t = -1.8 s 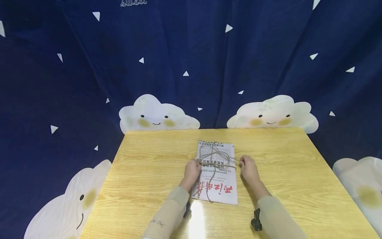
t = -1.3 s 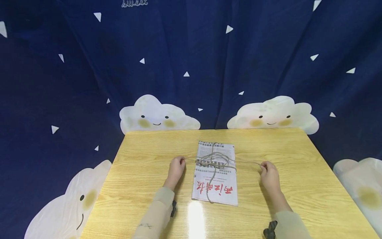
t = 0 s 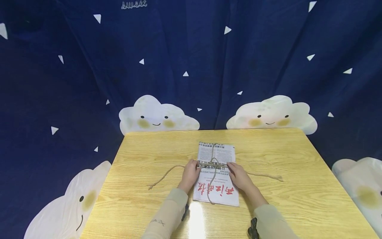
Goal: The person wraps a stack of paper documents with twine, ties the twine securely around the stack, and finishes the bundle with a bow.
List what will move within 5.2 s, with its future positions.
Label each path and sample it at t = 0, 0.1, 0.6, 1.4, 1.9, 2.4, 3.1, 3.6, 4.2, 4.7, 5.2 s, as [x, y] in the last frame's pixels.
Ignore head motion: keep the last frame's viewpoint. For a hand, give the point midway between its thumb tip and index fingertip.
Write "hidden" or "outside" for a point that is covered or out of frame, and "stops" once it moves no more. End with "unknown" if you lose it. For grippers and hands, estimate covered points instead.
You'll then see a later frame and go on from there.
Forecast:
left hand: [201, 167] [201, 169] [201, 173] [189, 169] [184, 169] [202, 169] [203, 172] [203, 171] [199, 170] stops
right hand: [231, 167] [230, 167] [229, 167] [245, 169] [249, 171] [236, 169] [231, 168] [235, 172] [238, 170] stops

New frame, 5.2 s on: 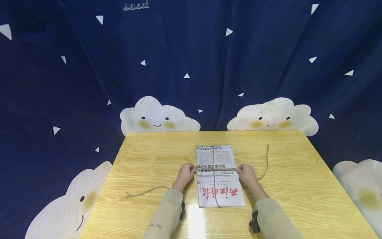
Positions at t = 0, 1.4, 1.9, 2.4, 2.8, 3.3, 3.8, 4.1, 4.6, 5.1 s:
right hand: [239, 171] [236, 175] [236, 175] [236, 175] [236, 176] [247, 172] [254, 171] [254, 157] [227, 158] [225, 161]

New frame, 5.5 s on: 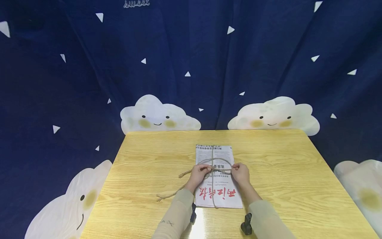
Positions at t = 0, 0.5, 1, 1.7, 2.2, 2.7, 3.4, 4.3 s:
left hand: [212, 168] [213, 168] [213, 168] [212, 168] [213, 168] [213, 166] [216, 165] [188, 164]
right hand: [234, 168] [224, 165] [226, 165] [221, 159] [218, 164] [220, 162] [222, 163] [222, 164]

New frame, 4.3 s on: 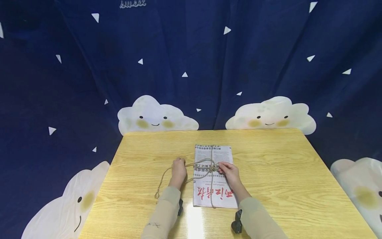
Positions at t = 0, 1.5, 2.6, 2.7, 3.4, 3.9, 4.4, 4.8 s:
left hand: [186, 164] [196, 161] [211, 171] [213, 173] [202, 167] [205, 169] [208, 169] [206, 161]

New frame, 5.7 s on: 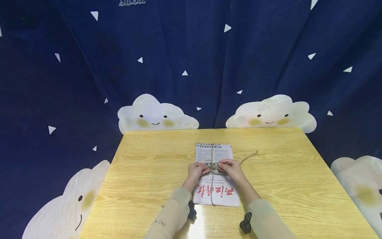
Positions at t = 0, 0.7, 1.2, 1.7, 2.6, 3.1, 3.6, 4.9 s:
left hand: [208, 166] [209, 165] [212, 164] [222, 168] [220, 172] [212, 165] [200, 164] [190, 165]
right hand: [220, 164] [217, 178] [216, 189] [216, 191] [218, 191] [226, 174] [232, 164] [241, 159]

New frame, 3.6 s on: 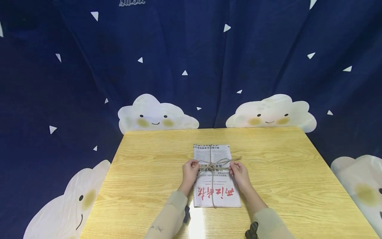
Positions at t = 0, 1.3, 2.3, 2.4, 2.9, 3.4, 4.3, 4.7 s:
left hand: [200, 163] [190, 165] [191, 163] [192, 162] [194, 163] [193, 161] [173, 113] [184, 120]
right hand: [232, 163] [241, 158] [237, 153] [236, 153] [237, 156] [238, 157] [260, 103] [248, 113]

